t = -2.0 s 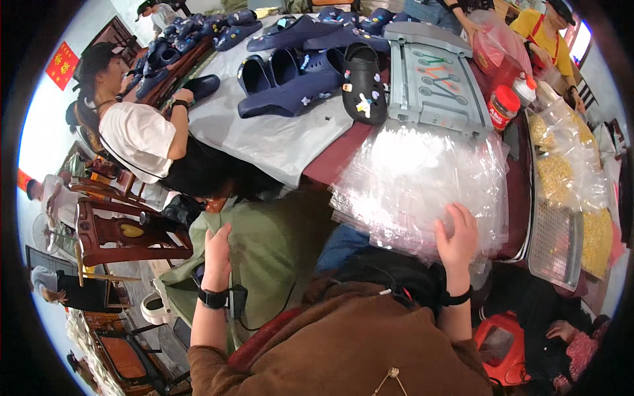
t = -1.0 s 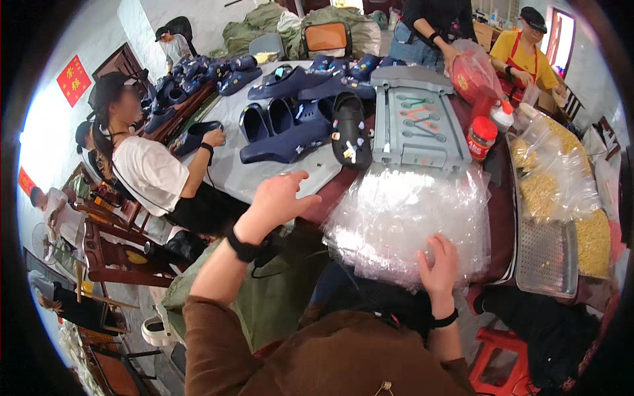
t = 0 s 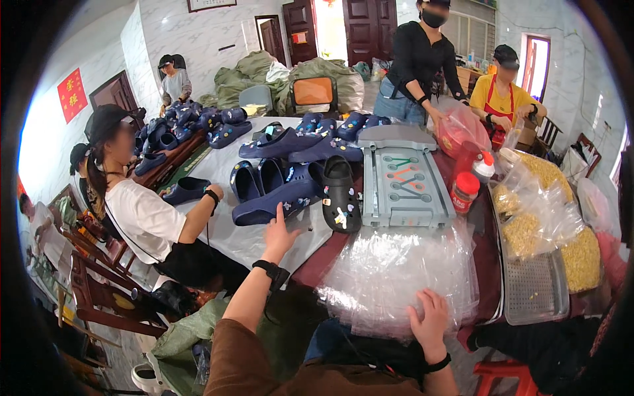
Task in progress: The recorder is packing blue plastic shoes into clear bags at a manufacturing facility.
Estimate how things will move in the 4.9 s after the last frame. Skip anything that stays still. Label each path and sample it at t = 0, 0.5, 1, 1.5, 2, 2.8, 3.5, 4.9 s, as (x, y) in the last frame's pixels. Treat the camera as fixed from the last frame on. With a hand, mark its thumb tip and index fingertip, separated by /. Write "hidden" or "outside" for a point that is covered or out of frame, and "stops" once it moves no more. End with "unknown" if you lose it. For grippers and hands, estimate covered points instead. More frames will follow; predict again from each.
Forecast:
navy clog with charms: (277, 205) (308, 224) (308, 230) (305, 233) (305, 233) (305, 233) (305, 233) (324, 214)
navy clog with charms: (303, 173) (303, 173) (303, 173) (303, 173) (303, 173) (308, 180) (278, 205) (276, 215)
left hand: (299, 234)/(279, 203) (304, 202)/(292, 200) (304, 219)/(292, 211) (282, 177)/(271, 164) (279, 206)/(273, 201) (302, 184)/(302, 183) (258, 228)/(261, 220) (290, 258)/(288, 246)
right hand: (410, 310)/(420, 295) (411, 311)/(421, 296) (411, 311)/(421, 296) (412, 314)/(422, 298) (411, 312)/(419, 294) (407, 313)/(416, 296) (406, 313)/(417, 296) (340, 250)/(344, 254)

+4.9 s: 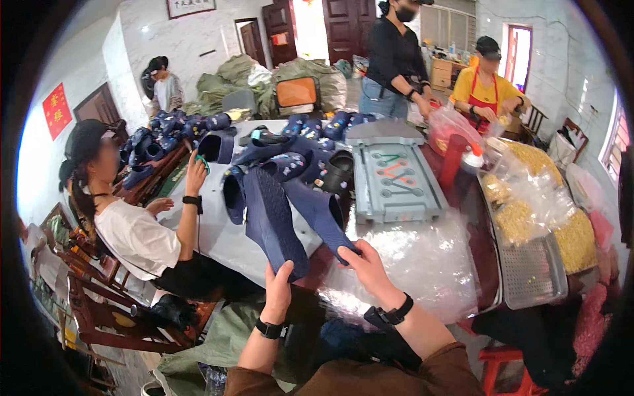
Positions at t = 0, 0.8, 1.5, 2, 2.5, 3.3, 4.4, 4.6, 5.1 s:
navy clog with charms: (320, 215) (427, 252) (431, 251) (447, 255) (458, 253) (475, 249) (451, 299) (450, 298) (464, 281)
navy clog with charms: (272, 220) (397, 255) (399, 258) (416, 268) (431, 268) (457, 267) (441, 340) (440, 341) (442, 315)
clear plastic bag: hidden hidden hidden hidden hidden (391, 273) (410, 265) (410, 264) (413, 258)
left hand: (290, 261)/(286, 249) (412, 302)/(408, 290) (401, 307)/(395, 307) (406, 328)/(407, 296) (398, 326)/(406, 303) (400, 296)/(405, 288) (396, 275)/(396, 266) (394, 283)/(398, 270) (392, 272)/(401, 265)
right hand: (339, 250)/(343, 254) (421, 312)/(426, 309) (395, 316)/(435, 275) (431, 316)/(459, 281) (454, 308)/(475, 280) (478, 312)/(486, 285) (497, 351)/(495, 315) (494, 354)/(494, 316) (487, 344)/(495, 309)

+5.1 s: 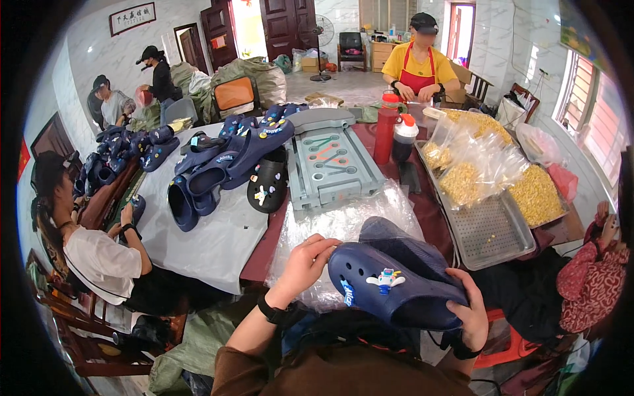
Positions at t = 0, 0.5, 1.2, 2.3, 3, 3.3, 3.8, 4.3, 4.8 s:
navy clog with charms: (406, 249) (406, 244) (404, 244) (403, 249) (414, 252) (401, 238) (383, 242) (384, 234) (343, 224)
navy clog with charms: (390, 287) (391, 276) (388, 274) (375, 274) (386, 285) (374, 274) (358, 275) (356, 260) (319, 239)
clear plastic bag: (349, 234) (351, 226) (354, 222) (361, 224) (355, 221) (334, 202) (320, 206) (326, 201) (306, 201)
left hand: (330, 251)/(338, 243) (327, 246)/(333, 234) (325, 232)/(331, 231) (342, 255)/(344, 249) (365, 269)/(374, 252) (349, 258)/(351, 233) (337, 261)/(344, 239) (339, 255)/(343, 237) (328, 262)/(292, 224)
right hand: (448, 310)/(450, 273) (446, 300)/(447, 268) (441, 303)/(444, 270) (419, 302)/(429, 270) (435, 310)/(443, 274) (417, 310)/(428, 273) (398, 303)/(406, 270) (392, 292)/(406, 263) (331, 292)/(358, 247)

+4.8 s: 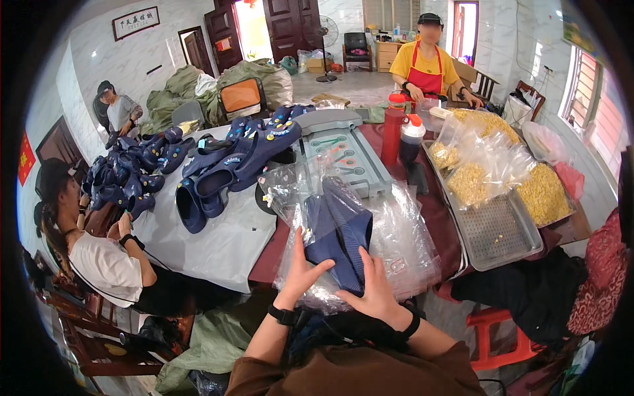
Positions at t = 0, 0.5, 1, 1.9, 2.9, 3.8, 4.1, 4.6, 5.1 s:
navy clog with charms: (351, 226) (354, 230) (351, 223) (362, 216) (377, 211) (379, 216) (379, 215) stops
navy clog with charms: (327, 241) (328, 243) (320, 229) (333, 234) (351, 229) (353, 232) stops
clear plastic bag: (313, 203) (320, 199) (336, 192) (347, 186) (355, 188) (356, 192) (356, 192) (359, 192) (359, 197)
left hand: (336, 264)/(300, 227) (375, 306)/(330, 254) (363, 282)/(336, 238) (310, 231)/(307, 218) (321, 235)/(320, 229) (321, 234)/(320, 231) (321, 232)/(322, 233) (326, 236)/(325, 223) (324, 243)/(324, 239)
right hand: (339, 294)/(366, 249) (384, 222)/(391, 195) (376, 237)/(373, 237) (338, 292)/(370, 244) (371, 271)/(395, 237) (368, 273)/(395, 239) (367, 274)/(394, 240) (372, 270)/(397, 238) (375, 272)/(403, 239)

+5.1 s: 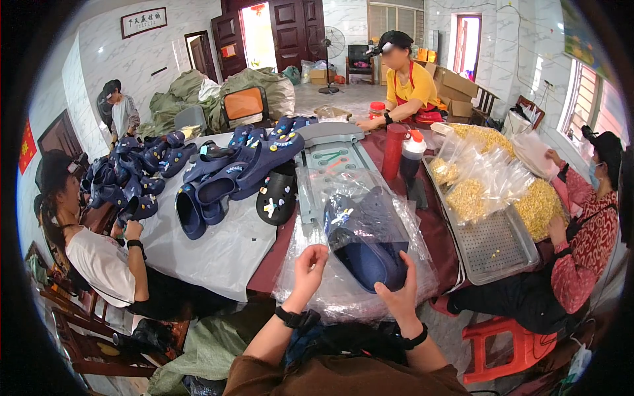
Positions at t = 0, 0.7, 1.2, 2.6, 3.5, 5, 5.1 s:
navy clog with charms: (384, 230) (361, 244) (367, 246) (360, 239) (367, 240) stops
navy clog with charms: (357, 244) (327, 247) (334, 249) (327, 244) (340, 244) (333, 242) (333, 242)
clear plastic bag: (361, 211) (342, 225) (345, 221) (345, 234) (351, 237) stops
left hand: (324, 255)/(324, 251) (321, 279)/(316, 265) (358, 320)/(319, 264) (326, 279)/(295, 251) (321, 287)/(315, 272) (347, 296)/(334, 273) (347, 296)/(335, 273)
right hand: (374, 284)/(402, 253) (343, 311)/(362, 267) (382, 284)/(399, 248) (346, 306)/(376, 261) (356, 289)/(390, 253) (368, 302)/(380, 270) (367, 302)/(379, 270)

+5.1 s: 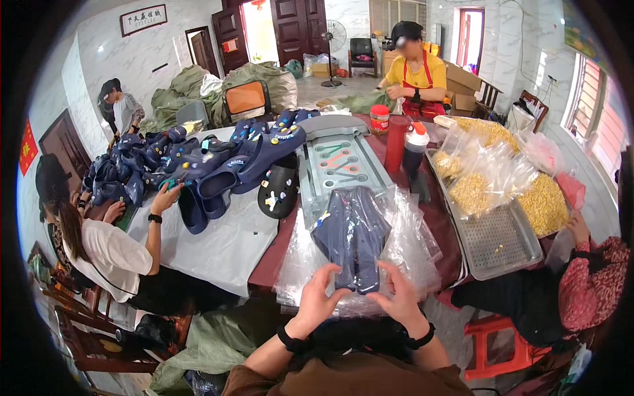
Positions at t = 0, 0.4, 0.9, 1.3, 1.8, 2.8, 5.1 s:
navy clog with charms: (369, 236) (370, 238) (371, 236) (370, 236) (372, 237) (370, 238) (204, 383)
navy clog with charms: (335, 236) (335, 238) (334, 237) (336, 237) (338, 236) (335, 239) (182, 367)
clear plastic bag: (352, 236) (352, 238) (351, 240) (353, 243) (355, 240) (353, 244) (194, 378)
left hand: (349, 290)/(336, 267) (346, 293)/(322, 262) (335, 297)/(338, 276) (343, 305)/(315, 261) (341, 293)/(326, 262) (338, 297)/(316, 264) outside/(177, 382)
right hand: (368, 297)/(381, 264) (366, 299)/(383, 261) (371, 299)/(385, 266) (371, 302)/(389, 262) (374, 293)/(383, 271) (372, 299)/(389, 273) (297, 337)/(291, 317)

